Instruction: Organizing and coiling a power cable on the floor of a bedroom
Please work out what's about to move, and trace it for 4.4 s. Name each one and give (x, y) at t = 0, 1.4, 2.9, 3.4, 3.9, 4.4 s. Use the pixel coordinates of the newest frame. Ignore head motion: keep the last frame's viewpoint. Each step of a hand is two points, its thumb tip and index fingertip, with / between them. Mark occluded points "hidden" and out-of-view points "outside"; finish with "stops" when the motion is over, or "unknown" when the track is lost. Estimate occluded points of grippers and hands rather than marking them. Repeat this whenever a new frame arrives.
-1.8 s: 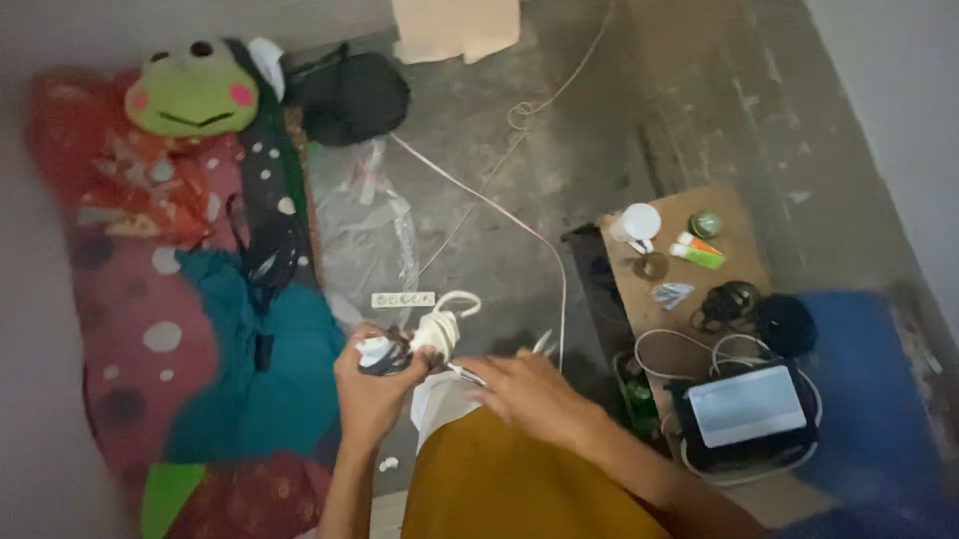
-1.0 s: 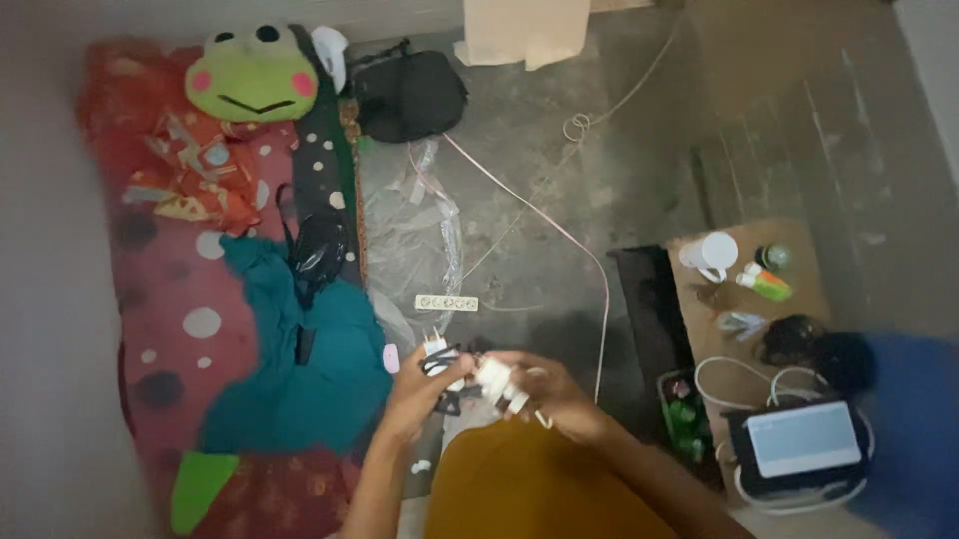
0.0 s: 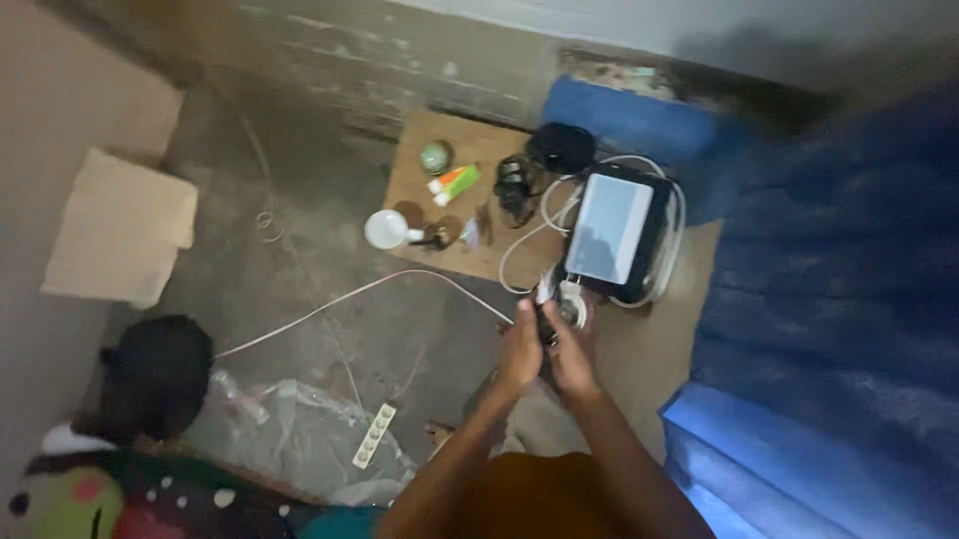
bundle of chargers with black and white cords: (557, 304) (620, 227) hidden hidden hidden hidden
left hand: (521, 307)/(548, 319) (537, 289)/(534, 287) (161, 452)/(175, 435) (80, 406)/(104, 401) (152, 394)/(161, 404) (202, 382)/(210, 379)
right hand: (550, 312)/(559, 294) (615, 233)/(620, 234) (193, 424)/(200, 425) (89, 396)/(122, 393) (161, 385)/(176, 372) (221, 365)/(227, 360)

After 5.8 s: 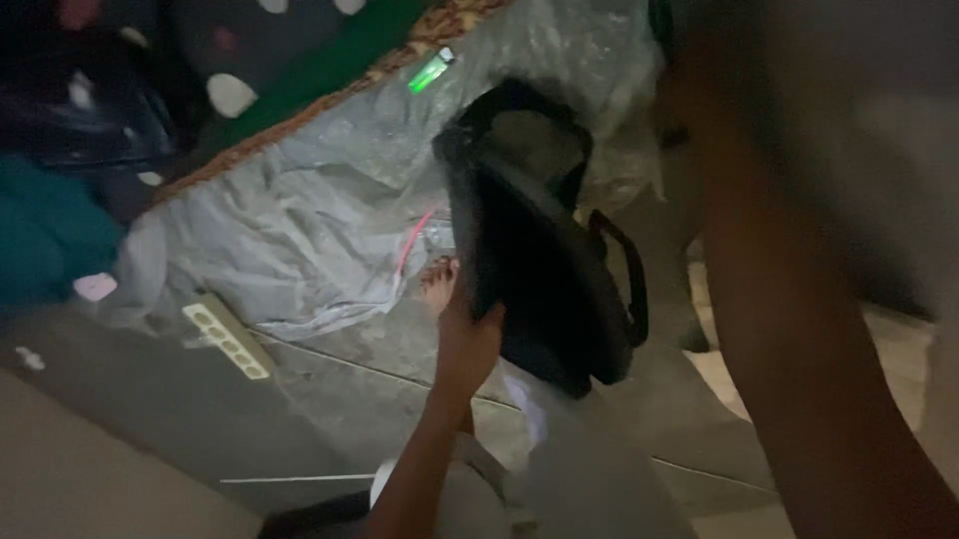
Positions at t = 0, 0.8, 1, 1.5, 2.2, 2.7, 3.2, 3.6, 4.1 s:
black backpack: (536, 262) (533, 262) (550, 294) (540, 388) (534, 528) (511, 490) outside outside outside
black handheld stick mount: (667, 75) (763, 430) (692, 496) outside outside outside hidden hidden hidden
left hand: (489, 304)/(470, 258) (496, 319)/(473, 285) (511, 362)/(496, 321) (519, 466)/(529, 408) outside (487, 532)/(502, 516) outside outside outside
right hand: (620, 144)/(621, 149) (722, 464)/(715, 458) (660, 518)/(644, 521) outside outside outside outside outside outside

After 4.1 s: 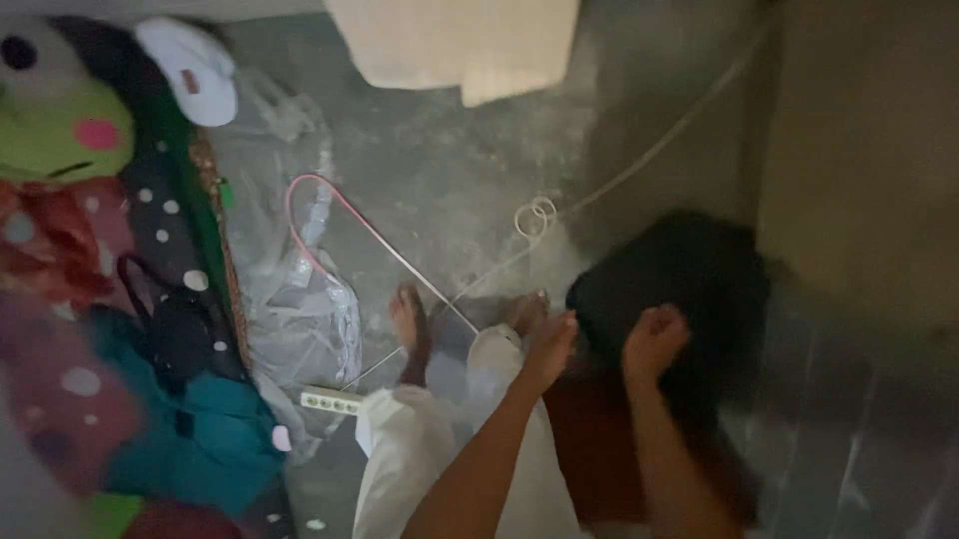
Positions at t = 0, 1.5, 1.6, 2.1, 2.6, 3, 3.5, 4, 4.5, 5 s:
pink and white cable: (397, 258) (397, 258) (397, 258) (352, 287) (263, 346) (246, 433) outside outside outside outside
left hand: (575, 324)/(570, 312) (381, 322)/(388, 315) (375, 304)/(386, 296) (357, 252)/(362, 267) (308, 320)/(322, 325) (465, 349)/(470, 347) outside unknown
right hand: (650, 313)/(660, 308) (352, 268)/(350, 262) (346, 256)/(344, 255) (305, 274)/(302, 281) (115, 429)/(128, 431) outside outside outside outside outside

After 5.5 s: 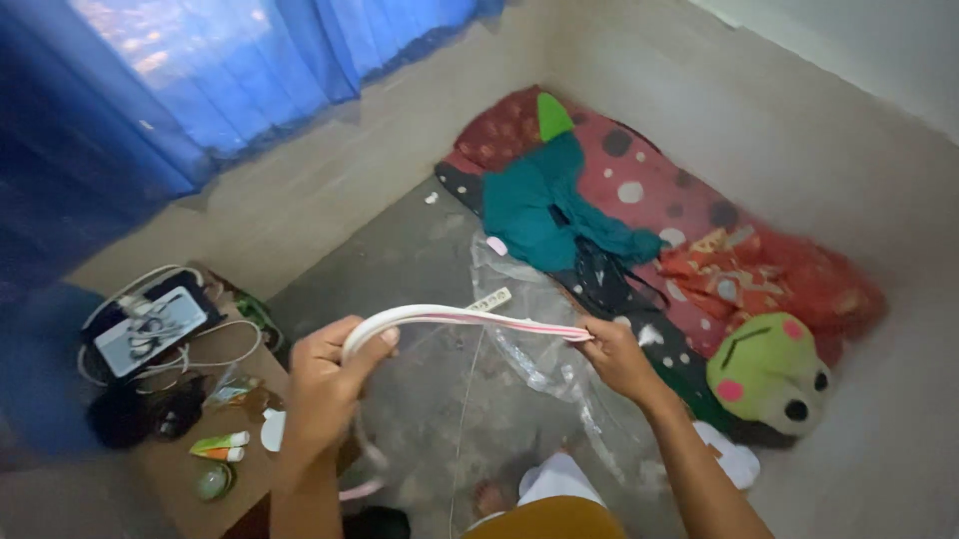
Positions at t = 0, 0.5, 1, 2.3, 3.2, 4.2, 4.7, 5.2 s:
pink and white cable: (450, 316) (448, 286) (347, 250) (192, 256) (149, 295) (130, 362) (124, 338) hidden
left hand: (390, 331)/(393, 349) (455, 351)/(444, 309) (342, 246)/(380, 256) (98, 242)/(134, 235) (159, 311)/(173, 303) (129, 348)/(144, 358) (123, 331)/(126, 354) (369, 146)/(384, 164)
right hand: (573, 340)/(570, 342) (476, 329)/(458, 296) (362, 294)/(368, 242) (266, 279)/(243, 262) (98, 284)/(77, 291) (251, 270)/(262, 263) (269, 241)/(280, 236) (382, 178)/(379, 192)

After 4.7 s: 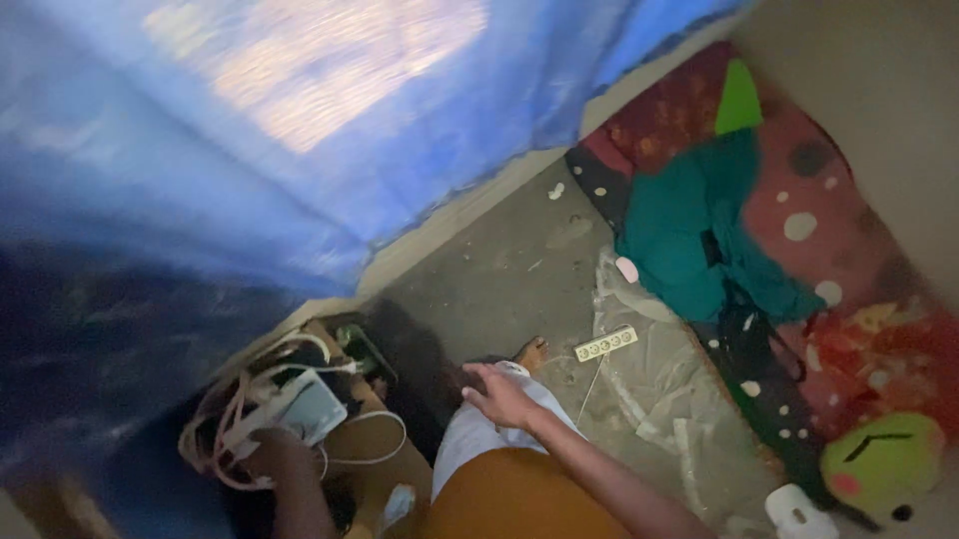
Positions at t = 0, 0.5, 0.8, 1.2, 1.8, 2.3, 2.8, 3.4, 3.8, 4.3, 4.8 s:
pink and white cable: (247, 419) hidden hidden hidden hidden hidden hidden (261, 390) stops
small pale pink case: (626, 269) (626, 269) (626, 269) (626, 269) (619, 266) (666, 297) (755, 317) (584, 402) (378, 372) (305, 374) (328, 391)
left hand: (257, 433)/(259, 450) (603, 260)/(597, 260) (700, 282)/(691, 283) (679, 254)/(661, 263) (681, 231)/(668, 234) (687, 272)/(677, 273) (722, 316)/(715, 318) (575, 361)/(576, 381) (460, 385)/(465, 390) (458, 363)/(456, 371) (468, 363)/(468, 363)
right hand: (465, 393)/(467, 368) (593, 283)/(569, 278) (699, 273)/(676, 261) (670, 295)/(659, 288) (608, 260)/(607, 275) (655, 302)/(645, 303) (727, 324)/(721, 326) (575, 376)/(548, 385) (370, 369)/(348, 353) (337, 331)/(314, 321) (332, 350)/(309, 352)

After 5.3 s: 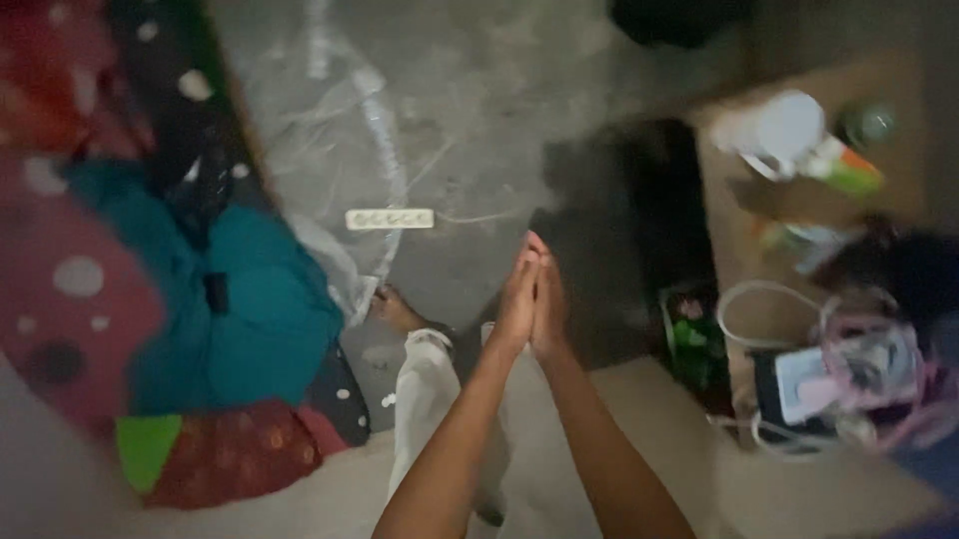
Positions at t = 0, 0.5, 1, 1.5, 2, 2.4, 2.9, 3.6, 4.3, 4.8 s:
small glossy black shoulder bag: (195, 180) (195, 180) (195, 180) (195, 180) (152, 156) (80, 190) outside (125, 435) (459, 409) (460, 407)
small flat black rectangular device: (216, 293) (216, 293) (216, 293) (216, 293) (216, 283) (124, 261) outside (14, 484) hidden hidden
left hand: (531, 262)/(530, 246) (276, 322)/(316, 303) (207, 318)/(233, 306) (276, 274)/(265, 282) (270, 280)/(242, 289) (214, 254)/(183, 263) (35, 307)/(69, 298) (146, 404)/(147, 383) (441, 335)/(441, 326) (456, 305)/(458, 299)
right hand: (543, 271)/(541, 246) (324, 299)/(330, 284) (220, 276)/(215, 256) (224, 174)/(259, 164) (205, 144)/(219, 134) (151, 182)/(156, 168) (9, 297)/(36, 287) (188, 357)/(160, 316) (482, 369)/(471, 316) (506, 338)/(507, 279)

